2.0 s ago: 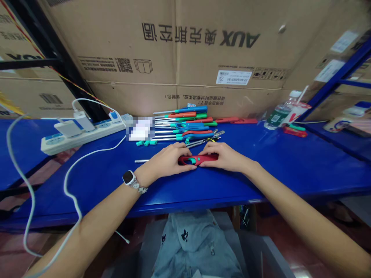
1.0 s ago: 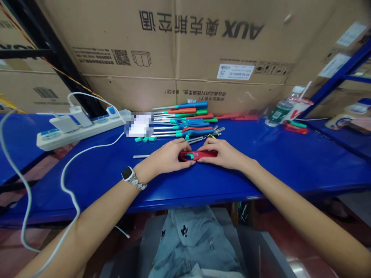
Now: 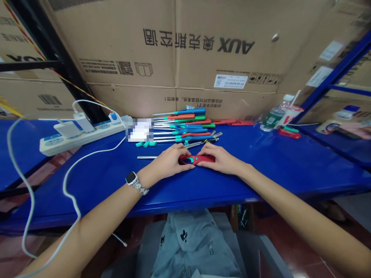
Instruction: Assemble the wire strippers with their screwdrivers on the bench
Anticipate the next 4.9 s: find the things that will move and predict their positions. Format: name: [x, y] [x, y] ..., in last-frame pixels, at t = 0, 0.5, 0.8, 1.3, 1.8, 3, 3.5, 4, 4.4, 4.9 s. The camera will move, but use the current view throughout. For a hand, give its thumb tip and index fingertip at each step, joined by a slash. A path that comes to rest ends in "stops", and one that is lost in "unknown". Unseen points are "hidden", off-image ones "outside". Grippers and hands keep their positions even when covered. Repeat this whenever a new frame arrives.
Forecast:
red utility lighter with long metal nozzle: [191, 160] [187, 159] [185, 158] [185, 158] [186, 158] [187, 159] [185, 159] [184, 159] [182, 158] [185, 148]
left hand: [195, 167]/[191, 159] [189, 165]/[187, 158] [191, 163]/[188, 158] [191, 161]/[188, 158] [192, 162]/[189, 158] [190, 164]/[190, 155] [187, 166]/[185, 157] [186, 168]/[186, 156] [185, 167]/[185, 149] [163, 130]/[153, 147]
right hand: [199, 165]/[196, 158] [205, 165]/[205, 158] [203, 165]/[204, 157] [204, 165]/[203, 157] [204, 163]/[202, 155] [203, 165]/[206, 160] [204, 165]/[206, 159] [187, 167]/[188, 161] [182, 163]/[190, 162] [184, 147]/[190, 151]

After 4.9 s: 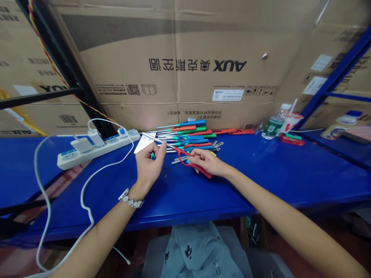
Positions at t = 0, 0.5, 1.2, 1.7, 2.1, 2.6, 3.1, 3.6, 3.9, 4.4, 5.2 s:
red utility lighter with long metal nozzle: [187, 159] [180, 164] [125, 176] [167, 150] [174, 153] [171, 156] stops
small teal plastic collar: hidden hidden hidden hidden [209, 131] hidden hidden hidden [205, 140] stops
left hand: [166, 143]/[158, 159] [183, 136]/[185, 145] [149, 163]/[134, 174] [172, 148]/[170, 153] [179, 153]/[175, 157] [175, 156]/[171, 159] stops
right hand: [186, 159]/[192, 162] [176, 154]/[180, 165] [155, 159]/[157, 158] [190, 133]/[191, 133] [208, 129]/[210, 132] [205, 131]/[204, 137] [200, 134]/[209, 141] [199, 135]/[209, 142] [203, 132]/[209, 141] [201, 135]/[202, 139] [201, 136]/[207, 144]

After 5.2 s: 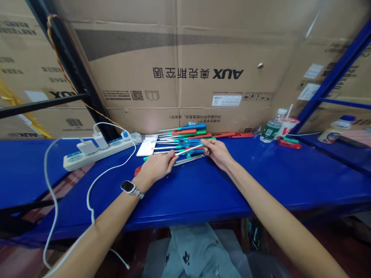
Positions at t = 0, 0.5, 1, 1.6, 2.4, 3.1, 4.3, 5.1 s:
red utility lighter with long metal nozzle: [170, 158] [172, 158] [172, 157] [173, 157] [177, 156] [179, 158] [184, 154] [188, 149]
small teal plastic collar: [203, 144] [204, 144] [205, 142] [206, 143] [182, 153] [180, 152] [194, 147] [199, 138]
left hand: [176, 158]/[171, 160] [177, 157]/[172, 160] [177, 157]/[173, 158] [180, 157]/[176, 157] [178, 160]/[178, 151] [181, 159]/[183, 151] [180, 159]/[178, 160] [184, 162]/[184, 151]
right hand: [201, 139]/[207, 147] [202, 140]/[206, 145] [204, 134]/[207, 143] [204, 133]/[208, 149] [177, 156]/[187, 157] [179, 151]/[183, 162] [196, 138]/[198, 155] [191, 143]/[195, 152]

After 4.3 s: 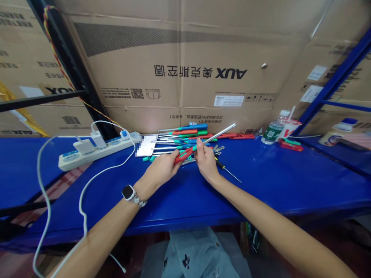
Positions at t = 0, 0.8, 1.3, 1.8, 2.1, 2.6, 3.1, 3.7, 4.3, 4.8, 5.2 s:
red utility lighter with long metal nozzle: [185, 154] [189, 150] [194, 146] [191, 144] [182, 159] [181, 168] [172, 183] [175, 178] stops
black and yellow screwdriver: [220, 164] [220, 164] [220, 164] [220, 164] [220, 164] [220, 164] [220, 164] [215, 160] [189, 140] [190, 142] [204, 137]
small teal plastic collar: [195, 148] [200, 138] [204, 133] [184, 132] [171, 150] [167, 163] hidden hidden hidden hidden hidden
left hand: [180, 160]/[178, 161] [184, 163]/[184, 152] [187, 163]/[181, 160] [170, 144]/[168, 153] [178, 143]/[172, 157] [164, 162]/[147, 180] [179, 182]/[181, 182] [181, 182]/[182, 181] [183, 155]/[183, 157] [184, 161]/[183, 161] [187, 168]/[186, 165]
right hand: [198, 138]/[199, 156] [193, 143]/[196, 153] [184, 152]/[185, 153] [188, 154]/[191, 155] [184, 169]/[189, 165] [194, 173]/[196, 173] [208, 175]/[201, 168] [213, 161]/[213, 158] [181, 142]/[188, 140] [181, 145]/[187, 142] [195, 136]/[200, 134]

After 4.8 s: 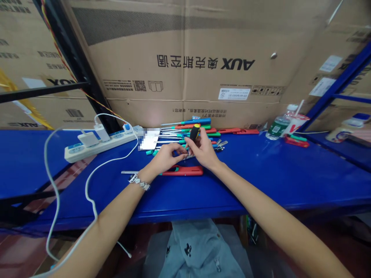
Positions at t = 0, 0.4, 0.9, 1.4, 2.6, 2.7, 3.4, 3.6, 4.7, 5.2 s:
black and yellow screwdriver: [194, 135] [209, 130] [208, 130] [212, 136] [203, 138] [203, 136] [200, 134] [198, 135] [204, 136] [200, 137]
left hand: [187, 155]/[186, 155] [190, 162]/[189, 159] [190, 159]/[188, 162] [198, 173]/[192, 169] [207, 135]/[201, 128] [216, 131]/[205, 130] [214, 131]/[203, 128] [207, 127]/[210, 129] [207, 128]/[209, 130] [194, 162]/[194, 160]
right hand: [185, 139]/[191, 136] [199, 129]/[204, 127] [198, 130]/[203, 126] [202, 137]/[207, 134] [192, 143]/[197, 142] [191, 144]/[196, 141] [188, 147]/[198, 148] [191, 147]/[196, 147] [194, 146]/[195, 144] [187, 148]/[195, 145]

